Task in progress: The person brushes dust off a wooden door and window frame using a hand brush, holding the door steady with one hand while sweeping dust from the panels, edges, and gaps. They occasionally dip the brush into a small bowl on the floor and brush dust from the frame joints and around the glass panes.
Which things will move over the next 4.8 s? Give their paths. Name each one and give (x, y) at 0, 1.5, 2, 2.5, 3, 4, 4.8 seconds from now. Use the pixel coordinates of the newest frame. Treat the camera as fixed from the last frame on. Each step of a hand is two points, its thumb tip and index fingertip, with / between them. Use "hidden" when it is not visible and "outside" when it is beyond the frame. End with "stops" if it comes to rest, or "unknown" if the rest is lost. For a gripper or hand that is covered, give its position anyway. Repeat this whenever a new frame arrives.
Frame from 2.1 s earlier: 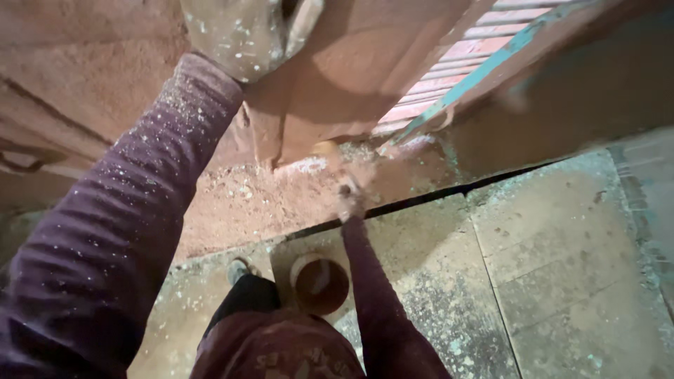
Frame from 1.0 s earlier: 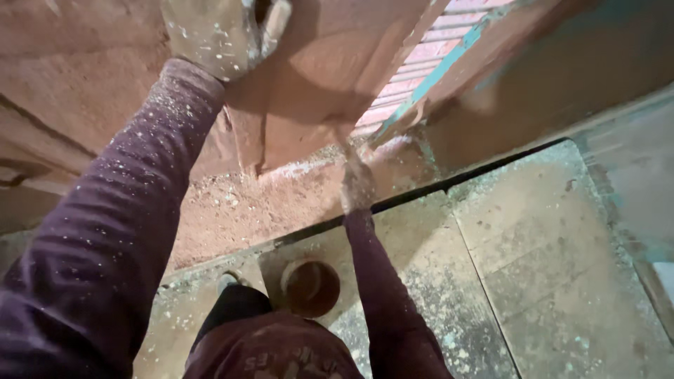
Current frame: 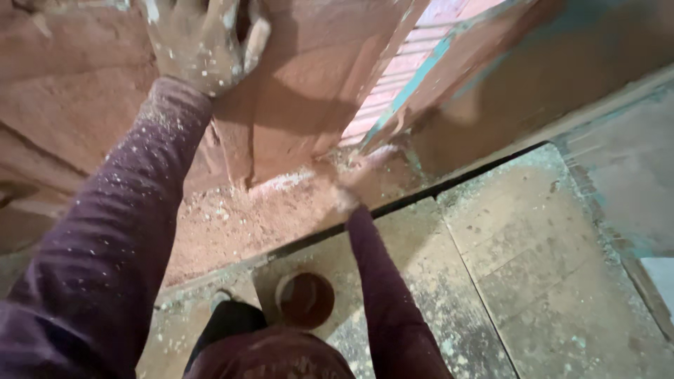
wide wooden-handled paintbrush: (329, 177) (357, 154) (353, 146) (354, 143) (361, 132) (375, 103) (370, 105)
right hand: (337, 181)/(341, 179) (358, 159)/(366, 153) (366, 136)/(368, 117) (372, 140)/(373, 132) (385, 136)/(374, 112) (392, 129)/(392, 108) (379, 130)/(382, 105)

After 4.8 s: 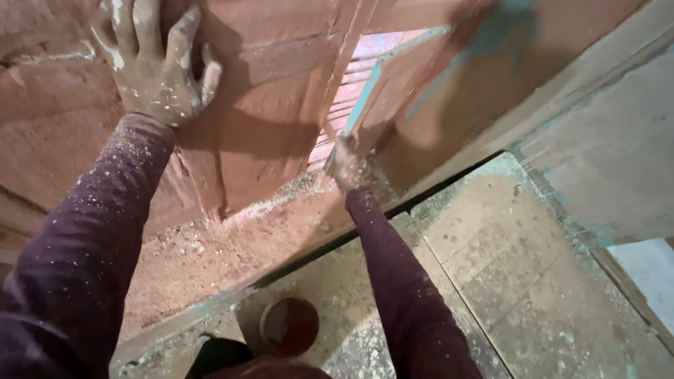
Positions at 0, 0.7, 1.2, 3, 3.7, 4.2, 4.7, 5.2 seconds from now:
wide wooden-handled paintbrush: (331, 133) (330, 128) (324, 141) (253, 215) (250, 191) (254, 203) (263, 163) (252, 87)
left hand: (199, 61)/(189, 22) (202, 57)/(192, 17) (213, 52)/(195, 16) (155, 27)/outside (171, 39)/(154, 13) (189, 50)/(165, 12) (206, 62)/(180, 12) (185, 58)/(169, 10)
right hand: (342, 153)/(342, 131) (343, 152)/(351, 137) (340, 162)/(343, 145) (261, 209)/(256, 207) (262, 199)/(260, 186) (272, 195)/(266, 184) (278, 189)/(276, 172) (285, 175)/(285, 142)

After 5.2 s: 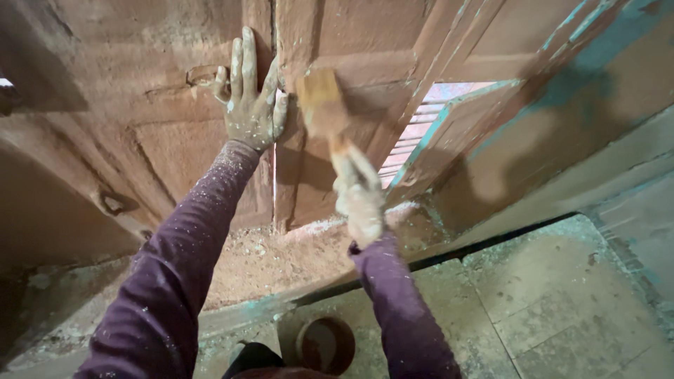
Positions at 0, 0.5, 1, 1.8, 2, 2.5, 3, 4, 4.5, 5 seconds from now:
wide wooden-handled paintbrush: (329, 118) (320, 119) (310, 163) (306, 167) (294, 222) (294, 231) (292, 242) (317, 137) (316, 157) (328, 209)
left hand: (281, 90)/(275, 52) (281, 94)/(278, 60) (282, 93)/(278, 57) (290, 99)/(287, 65) (291, 98)/(290, 69) (294, 100)/(290, 71) (291, 98)/(286, 69) (285, 104)/(279, 75) (284, 101)/(277, 80) (276, 99)/(268, 72)
right hand: (345, 199)/(349, 170) (340, 210)/(342, 176) (325, 222)/(327, 194) (315, 217)/(316, 209) (307, 239)/(316, 237) (308, 239)/(307, 230) (310, 246)/(310, 237) (332, 197)/(336, 181) (335, 201)/(333, 188) (325, 222)/(328, 208)

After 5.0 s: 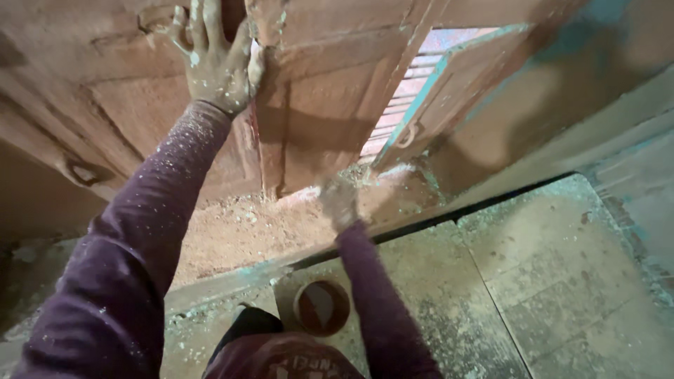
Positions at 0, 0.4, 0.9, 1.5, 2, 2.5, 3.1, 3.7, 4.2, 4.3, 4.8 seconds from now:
wide wooden-handled paintbrush: (322, 175) (325, 142) (343, 116) (336, 112) (321, 59) (316, 82) (313, 88) (307, 105) (308, 145) (309, 128) (305, 156)
brown paneled wooden door leaf: (331, 72) (331, 72) (331, 72) (331, 72) (331, 72) (331, 72) (325, 81) (324, 79) (324, 81) stops
left hand: (256, 49)/(246, 17) (255, 46)/(235, 5) (244, 48)/(224, 13) (246, 50)/(233, 15) (257, 45)/(245, 7) (275, 52)/(257, 9) (276, 113)/(264, 99) (274, 142)/(267, 131) (274, 158)/(270, 150) (274, 161)/(270, 153) (269, 168)/(271, 158)
right hand: (319, 188)/(322, 174) (337, 166)/(337, 153) (363, 167)/(363, 148) (358, 177)/(357, 157) (343, 134)/(343, 117) (350, 153)/(347, 124) (343, 149)/(339, 126) (334, 166)/(332, 143) (324, 184)/(323, 168) (330, 177)/(328, 162) (315, 189)/(315, 175)

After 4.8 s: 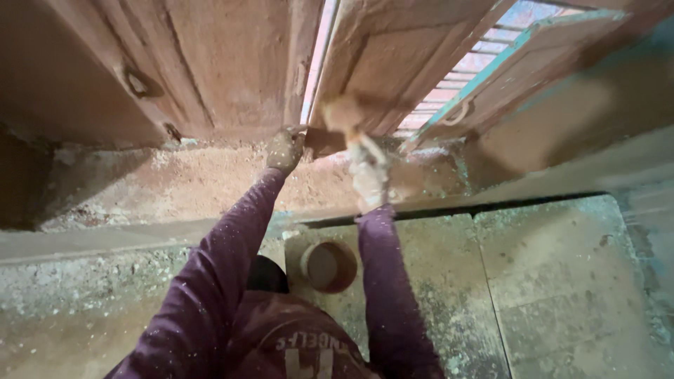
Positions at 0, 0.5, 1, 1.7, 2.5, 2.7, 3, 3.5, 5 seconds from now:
wide wooden-handled paintbrush: (347, 119) (334, 138) (329, 147) (365, 56) (343, 104) (342, 127) (359, 61) (352, 61) (350, 106)
left hand: (309, 125)/(313, 115) (309, 122)/(303, 105) (301, 90)/(318, 87) (308, 69)/(317, 48) (301, 52)/(321, 29) (302, 41)/(323, 19) (307, 65)/(316, 44) (307, 81)/(314, 58) (311, 82)/(315, 58)
right hand: (350, 156)/(352, 141) (341, 151)/(343, 142) (340, 149)/(340, 145) (377, 115)/(377, 102) (356, 128)/(357, 114) (350, 135)/(350, 122) (366, 112)/(368, 99) (361, 125)/(360, 112) (357, 131)/(359, 117)

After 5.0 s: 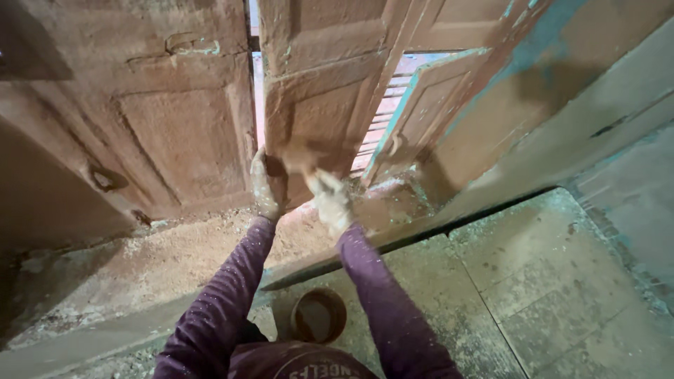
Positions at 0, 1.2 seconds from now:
wide wooden-handled paintbrush: (302, 161) (323, 334)
brown paneled wooden door leaf: (323, 91) (294, 152)
left hand: (261, 148)/(261, 129) (310, 353)/(314, 321)
right hand: (313, 180)/(312, 168) (333, 348)/(334, 330)

